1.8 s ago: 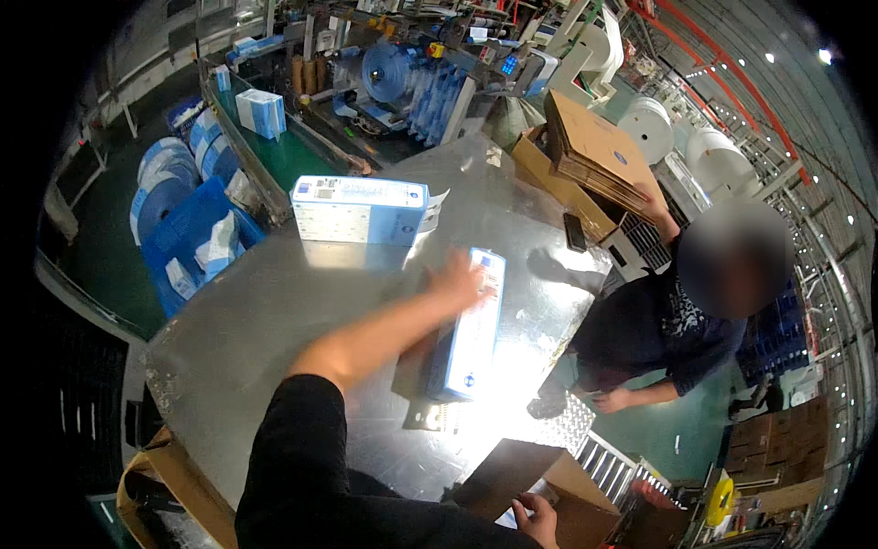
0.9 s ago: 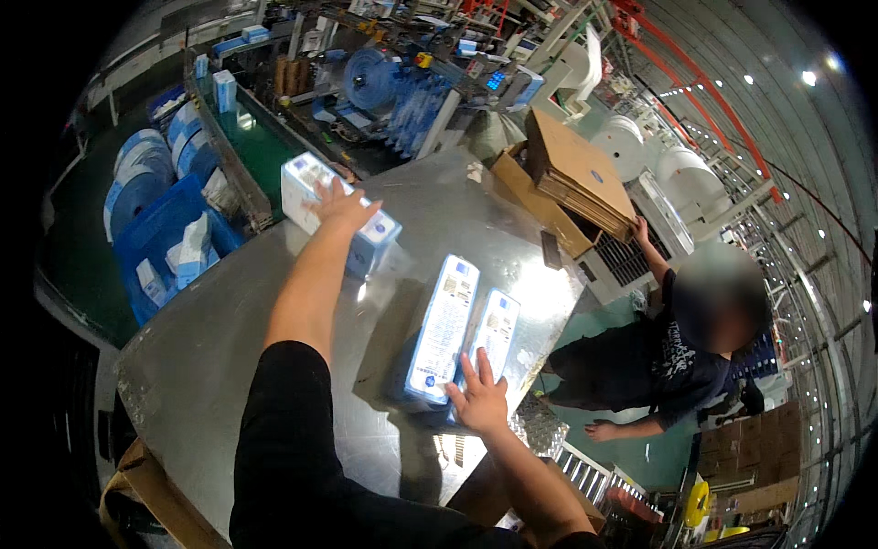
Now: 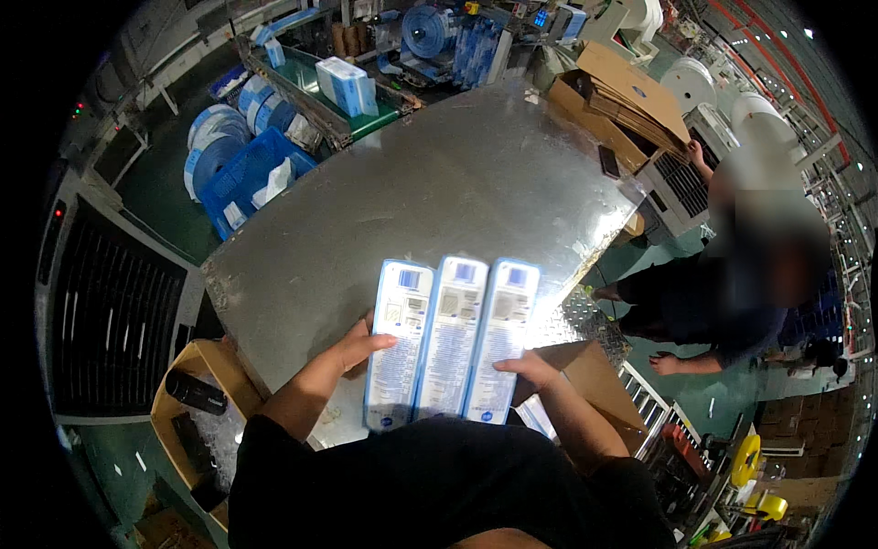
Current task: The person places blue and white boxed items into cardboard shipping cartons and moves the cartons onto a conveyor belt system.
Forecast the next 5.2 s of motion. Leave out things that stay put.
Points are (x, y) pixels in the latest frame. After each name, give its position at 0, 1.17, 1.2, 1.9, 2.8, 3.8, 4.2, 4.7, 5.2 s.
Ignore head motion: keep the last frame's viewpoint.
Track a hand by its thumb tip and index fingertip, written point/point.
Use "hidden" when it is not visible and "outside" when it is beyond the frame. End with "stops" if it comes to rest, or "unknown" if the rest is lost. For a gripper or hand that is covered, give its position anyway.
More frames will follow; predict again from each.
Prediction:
blue and white pack: (502, 340) (580, 401) (580, 401) (580, 401) (580, 401) hidden hidden hidden hidden
blue and white pack: (450, 338) (555, 415) (557, 417) (560, 438) (547, 419) hidden hidden hidden hidden
blue and white pack: (398, 343) (537, 444) (537, 445) (538, 460) (545, 453) hidden hidden hidden hidden
cardboard shipping carton: (576, 401) (576, 401) (576, 401) (576, 401) (558, 428) (555, 427) (634, 440) (681, 463) (695, 486)
left hand: (399, 339)/(401, 314) (246, 431)/(242, 428) (246, 436)/(243, 435) (318, 419)/(324, 410) (504, 445)/(498, 397) (498, 417)/(504, 384) (585, 461)/(597, 422) (642, 472)/(659, 438) (559, 459)/(567, 446)
right hand: (497, 366)/(486, 343) (556, 451)/(570, 429) (549, 458)/(561, 435) (532, 459)/(539, 448) (584, 425)/(589, 428) (551, 463)/(570, 441) (619, 451)/(636, 436) (653, 473)/(667, 469) unknown

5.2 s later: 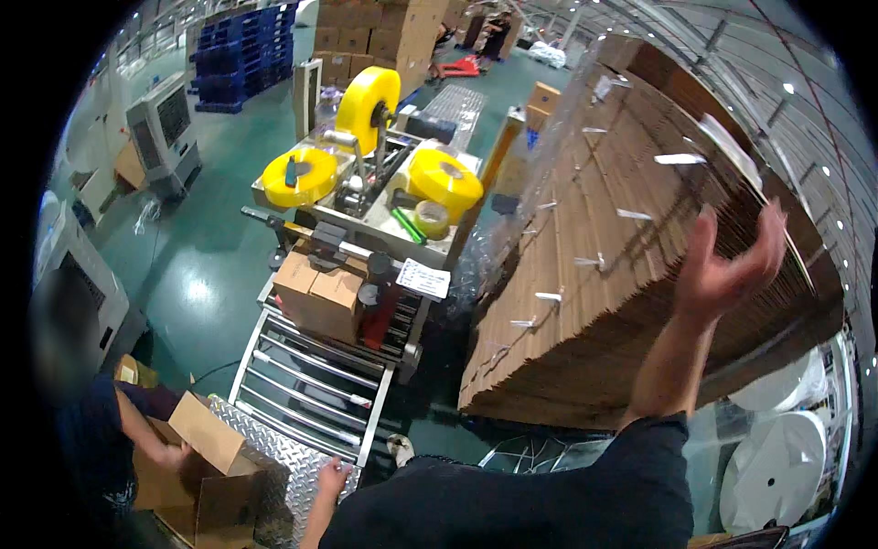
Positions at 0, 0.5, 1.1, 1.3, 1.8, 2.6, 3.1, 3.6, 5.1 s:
cardboard shipping carton: (734, 158) (802, 287) outside outside outside (301, 521) (312, 501) (277, 509) outside
left hand: (350, 471)/(335, 458) (320, 509)/(305, 500) outside outside outside outside/(303, 545) (327, 526)/(294, 519) outside outside
right hand: (696, 206)/(750, 198) (774, 309)/(789, 312) (414, 499)/(390, 455) (300, 458)/(289, 442) (315, 506)/(300, 494) (359, 506)/(318, 498) (344, 475)/(312, 460) (336, 438)/(323, 427) unknown

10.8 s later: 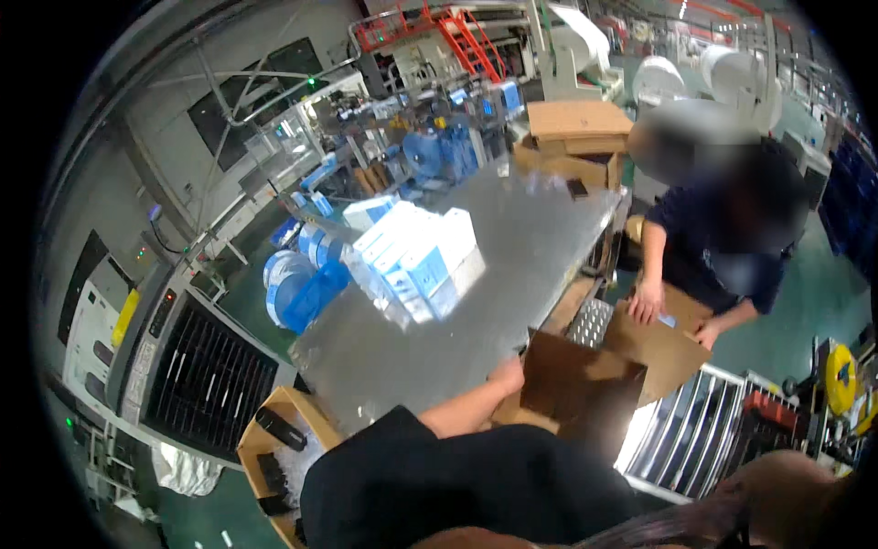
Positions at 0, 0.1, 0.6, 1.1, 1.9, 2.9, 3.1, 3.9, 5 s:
cardboard shipping carton: (576, 395) (576, 388) (584, 385) (572, 389) (571, 393) (529, 370) (518, 367) stops
bunch of three blue and white packs: (416, 258) (416, 258) (416, 258) (416, 258) (416, 258) (379, 222) (375, 229) (351, 272) (564, 423)
left hand: (515, 370)/(515, 364) (521, 370)/(521, 363) (531, 364)/(531, 360) (519, 369)/(515, 366) (520, 370)/(519, 365) (425, 266)/(405, 254) (436, 279)/(416, 266) (368, 353)/(381, 341) (303, 474)/(298, 472)

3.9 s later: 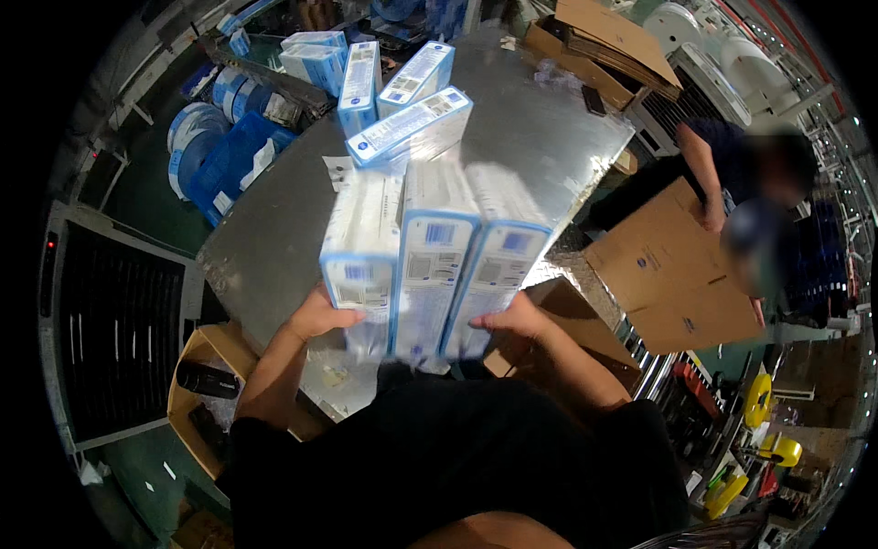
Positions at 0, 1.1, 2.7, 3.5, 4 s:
cardboard shipping carton: (562, 340) (562, 340) (580, 349) stops
bunch of three blue and white packs: (428, 261) (542, 365) (558, 364) stops
blue and white pack: (409, 130) (409, 130) (409, 130) (479, 286) (622, 256)
blue and white pack: (416, 78) (416, 78) (434, 108) (438, 294) (544, 256)
blue and white pack: hidden hidden (354, 163) (403, 305) (453, 247)
left hand: (361, 314)/(372, 286) (257, 436)/(250, 431) (441, 147)/(437, 119) (398, 296)/(387, 289) (470, 328)/(468, 285)
right hand: (476, 322)/(470, 282) (541, 387)/(543, 349) (572, 322)/(581, 313) (494, 313)/(496, 297) (583, 320)/(577, 278)

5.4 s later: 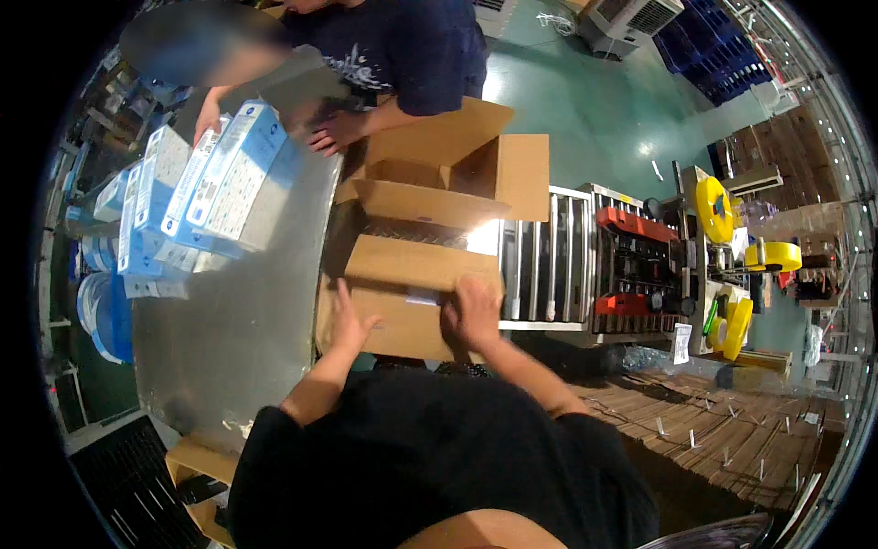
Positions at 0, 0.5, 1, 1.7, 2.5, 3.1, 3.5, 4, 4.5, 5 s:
cardboard shipping carton: (416, 299) (536, 267) (641, 252) (710, 315) hidden hidden hidden hidden hidden hidden
cardboard shipping carton: hidden hidden hidden (797, 508) outside (458, 344) (499, 311) (488, 297) (484, 286) (427, 278)
left hand: (377, 318)/(345, 279) (482, 317)/(456, 276) (584, 268)/(575, 229) (475, 315)/(473, 300) (507, 357)/(525, 302) (405, 272)/(382, 233) (395, 284)/(372, 228) (441, 397)/(480, 331) (447, 309)/(436, 271) (327, 259)/(326, 253)
right hand: (453, 313)/(458, 283) (516, 293)/(530, 263) (613, 263)/(628, 251) (781, 504)/(786, 528) outside (535, 384)/(536, 379) (572, 305)/(575, 279) (492, 314)/(496, 269) (524, 306)/(530, 267) (517, 308)/(515, 297)

